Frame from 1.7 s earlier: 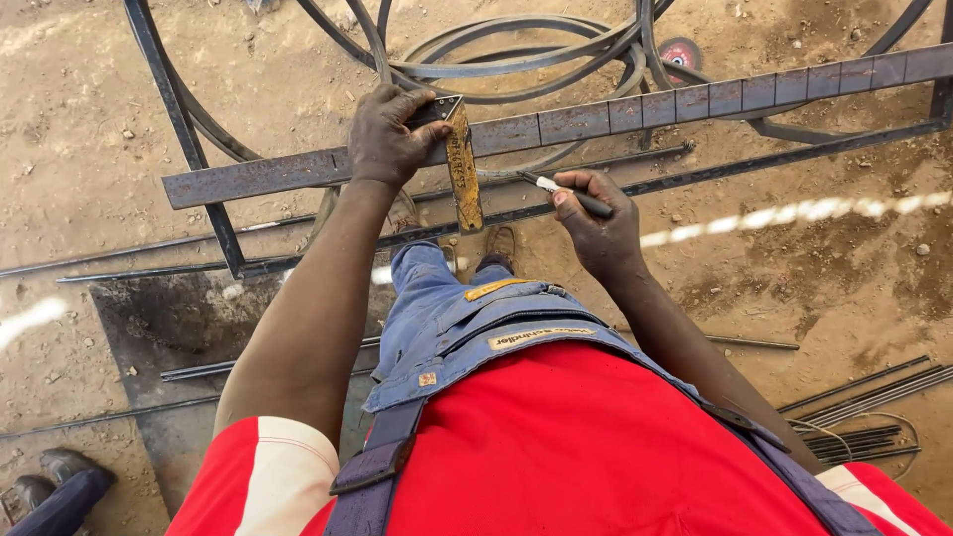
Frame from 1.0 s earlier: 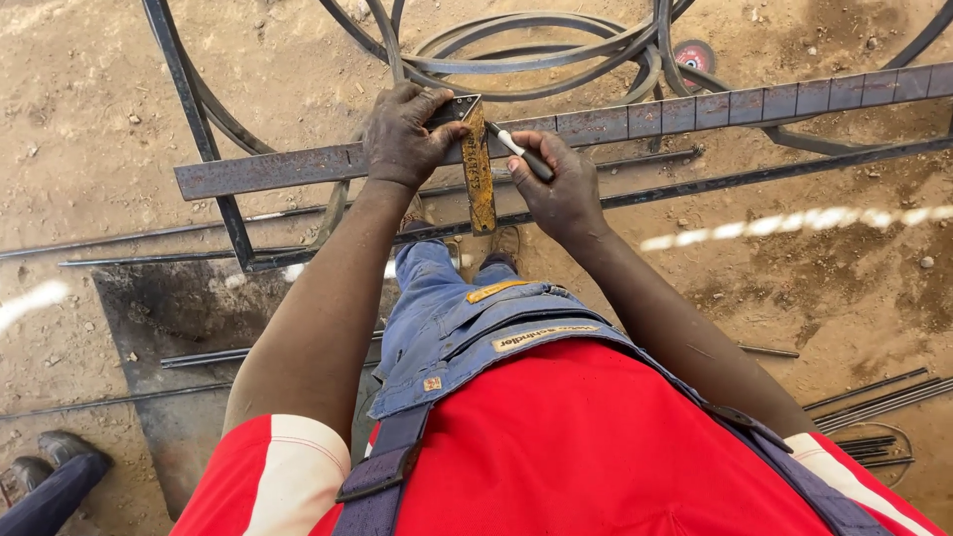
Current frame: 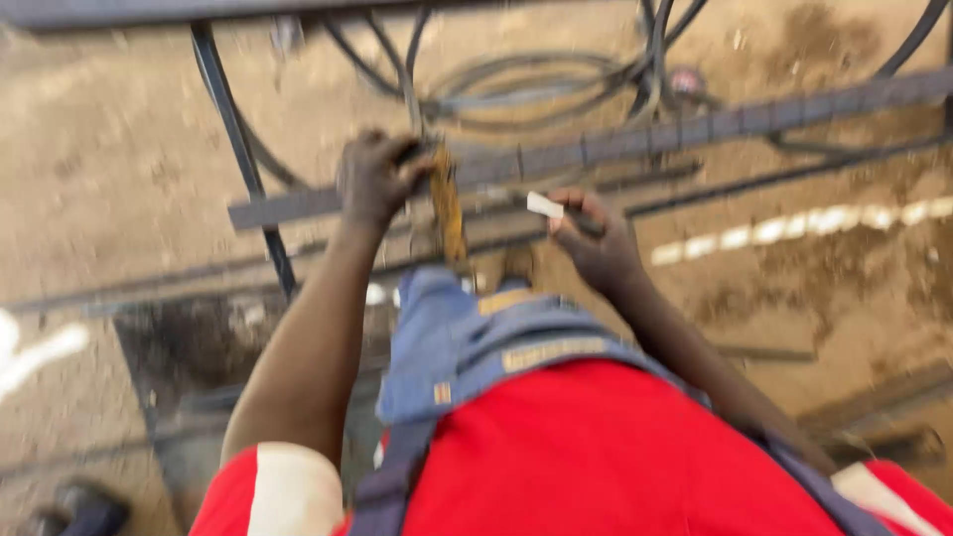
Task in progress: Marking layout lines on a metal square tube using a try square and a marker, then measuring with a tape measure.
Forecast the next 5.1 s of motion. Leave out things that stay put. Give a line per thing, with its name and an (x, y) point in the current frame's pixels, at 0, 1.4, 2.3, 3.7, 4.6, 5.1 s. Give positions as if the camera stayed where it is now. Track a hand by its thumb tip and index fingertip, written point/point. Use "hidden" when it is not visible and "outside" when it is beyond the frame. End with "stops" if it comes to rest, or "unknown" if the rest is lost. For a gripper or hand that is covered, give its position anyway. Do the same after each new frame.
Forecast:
try square with yellow blade: (445, 194) (443, 189) (384, 205) (379, 206) (307, 194) (284, 255)
black and white marker: (557, 211) (475, 182) (488, 237) (407, 211) (424, 246) (623, 216)
left hand: (432, 168)/(416, 139) (435, 163)/(416, 135) (369, 176)/(351, 148) (368, 177)/(348, 148) (273, 173)/(252, 156) (310, 260)/(283, 263)
right hand: (549, 224)/(548, 207) (472, 194)/(471, 179) (483, 243)/(480, 234) (404, 223)/(403, 206) (424, 253)/(422, 240) (611, 222)/(617, 208)

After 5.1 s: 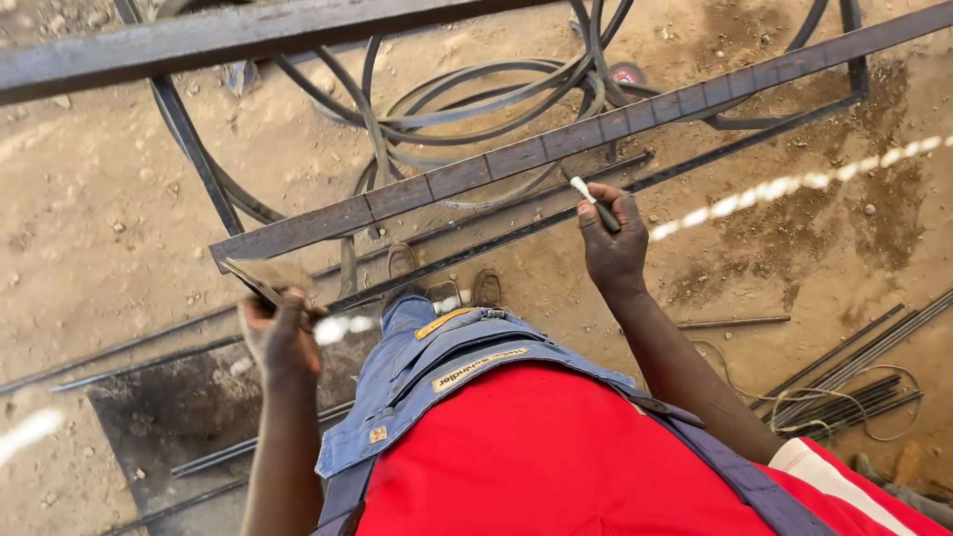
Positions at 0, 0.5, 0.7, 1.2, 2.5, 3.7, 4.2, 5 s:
try square with yellow blade: (271, 283) (456, 227) (464, 188) (462, 201) (550, 195) (543, 194) (510, 211) (499, 188)
black and white marker: (593, 199) (638, 241) (696, 275) (693, 307) (749, 275) (724, 260) (734, 252) (696, 241)
steel square tube with marked lines: (637, 116) (696, 126) (704, 131) (669, 127) (750, 146) (734, 132) (725, 134) (692, 109)
left hand: (298, 284)/(271, 291) (441, 221)/(415, 211) (455, 193)/(427, 176) (443, 219)/(412, 190) (522, 185)/(519, 160) (534, 176)/(516, 148) (498, 211)/(495, 176) (485, 181)/(472, 142)
right hand: (582, 206)/(586, 193) (631, 251)/(633, 232) (690, 278)/(694, 262) (695, 308)/(703, 300) (753, 283)/(748, 266) (726, 268)/(719, 253) (733, 259)/(730, 245) (700, 247)/(698, 233)

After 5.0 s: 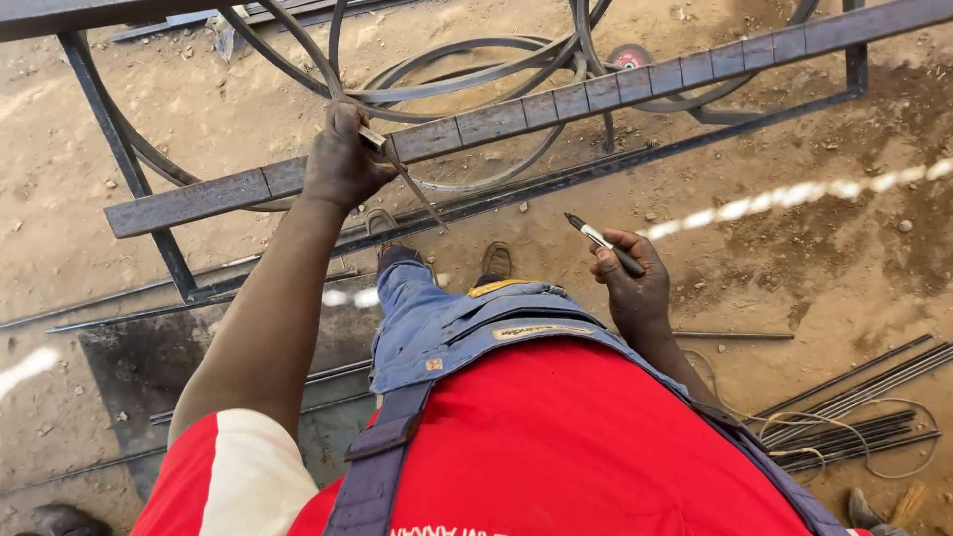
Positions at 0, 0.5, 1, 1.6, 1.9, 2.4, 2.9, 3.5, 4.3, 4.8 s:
try square with yellow blade: (402, 168) (393, 123) (404, 110) (421, 114) (421, 112) (420, 96) (436, 75) (432, 70) (430, 71) (432, 80)
black and white marker: (603, 244) (592, 224) (565, 216) (548, 141) (567, 7) (537, 3) outside outside (473, 49) (483, 93)
steel square tube with marked lines: (599, 94) (602, 68) (596, 59) (629, 54) (625, 51) (640, 64) (658, 76) (654, 68) (647, 72) (647, 72)
left hand: (391, 161)/(363, 117) (377, 107)/(358, 92) (374, 96)/(350, 41) (399, 80)/(373, 58) (398, 80)/(374, 57) (404, 67)/(377, 44) (418, 66)/(396, 38) (421, 54)/(394, 31) (414, 51)/(390, 25) (417, 56)/(393, 33)
right hand: (604, 251)/(607, 234) (590, 230)/(594, 212) (563, 225)/(567, 209) (545, 149)/(546, 135) (569, 12)/(567, 6) (536, 3)/outside (540, 5)/outside outside (466, 56)/(470, 41) (472, 94)/(474, 86)

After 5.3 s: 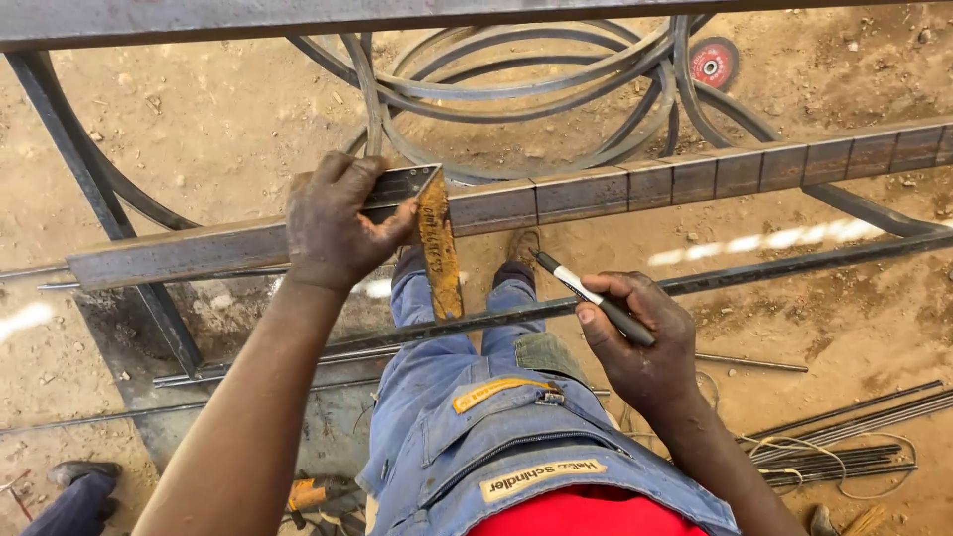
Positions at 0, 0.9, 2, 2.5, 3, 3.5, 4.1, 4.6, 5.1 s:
try square with yellow blade: (436, 235) (426, 220) (432, 226) (433, 230) (432, 228) (424, 239) (365, 244) (333, 228) (331, 232)
black and white marker: (590, 296) (541, 253) (504, 256) (497, 249) (487, 252) (516, 303) (476, 319) (450, 261) (436, 258)
left hand: (412, 201)/(388, 167) (414, 192)/(383, 161) (413, 194)/(397, 156) (416, 196)/(396, 156) (415, 193)/(397, 158) (399, 200)/(382, 166) (345, 210)/(323, 173) (316, 203)/(299, 169) (315, 213)/(293, 169)
right hand: (586, 305)/(591, 285) (535, 273)/(547, 245) (496, 272)/(505, 246) (490, 266)/(497, 237) (480, 268)/(483, 243) (501, 309)/(511, 287) (465, 331)/(478, 307) (441, 280)/(458, 254) (427, 277)/(442, 252)

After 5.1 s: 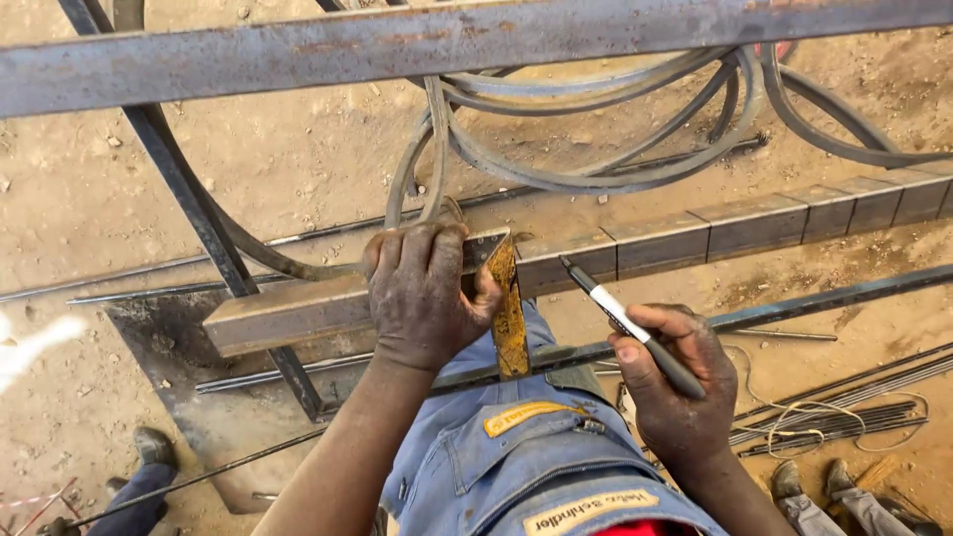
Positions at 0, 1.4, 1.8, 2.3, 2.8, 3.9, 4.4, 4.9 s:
try square with yellow blade: (505, 298) (513, 306) (508, 311) (443, 319) (433, 317) (418, 319) stops
black and white marker: (631, 326) (590, 353) (647, 424) (647, 426) (567, 197) (563, 195) (561, 210) (529, 349)
steel square tube with marked lines: (913, 195) (913, 195) (913, 195) (913, 195) (881, 214) (873, 211) (877, 233) (920, 288)
left hand: (482, 276)/(460, 231) (489, 271)/(471, 235) (477, 278)/(459, 243) (414, 281)/(394, 254) (413, 281)/(391, 242) (390, 285)/(373, 244) (389, 284)/(370, 250) (387, 285)/(368, 252)
right hand: (625, 348)/(635, 319) (577, 356)/(584, 335) (635, 432)/(641, 408) (634, 434)/(643, 407) (541, 219)/(562, 193) (545, 210)/(560, 191) (548, 220)/(561, 203) (519, 359)/(526, 331)

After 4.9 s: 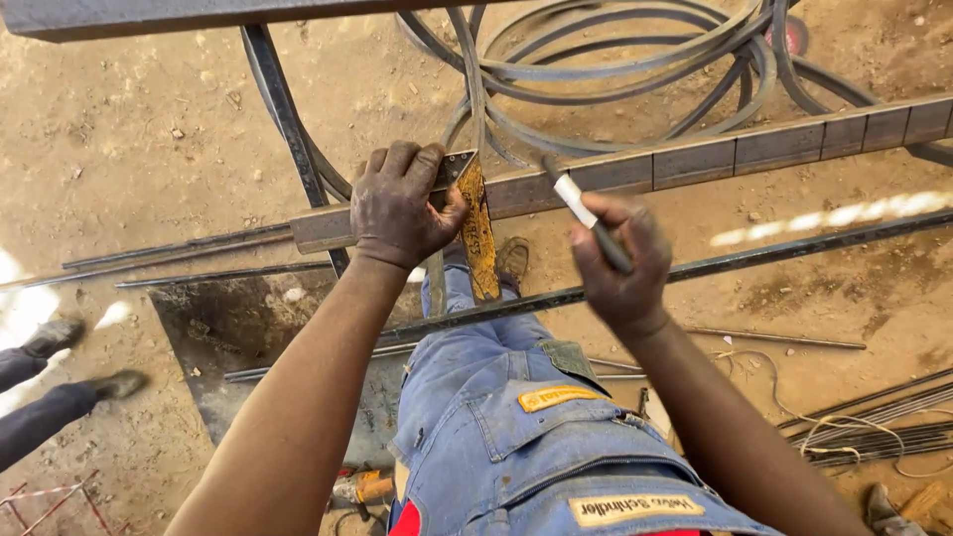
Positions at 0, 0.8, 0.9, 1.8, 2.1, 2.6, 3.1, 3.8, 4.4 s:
try square with yellow blade: (476, 220) (474, 220) (475, 221) (463, 218) (468, 217) (475, 239) (473, 242) stops
black and white marker: (584, 214) (522, 230) (527, 252) (713, 68) (711, 78) (717, 76) (573, 194) (764, 160) (780, 162)
steel square tube with marked lines: (920, 121) (904, 132) (904, 132) (910, 39) (922, 2) outside outside outside outside
left hand: (454, 183)/(441, 149) (456, 185)/(441, 152) (455, 185)/(440, 152) (468, 209)/(430, 176) (476, 203)/(441, 173) (485, 192)/(447, 178) (487, 191)/(443, 178) (479, 195)/(441, 172) (478, 195)/(440, 173)
right hand: (576, 223)/(581, 200) (513, 241)/(514, 220) (513, 256)/(515, 238) (706, 72)/(717, 60) (705, 83)/(715, 70) (708, 83)/(718, 68) (563, 227)/(566, 221) (705, 199)/(722, 176) (723, 206)/(750, 175)

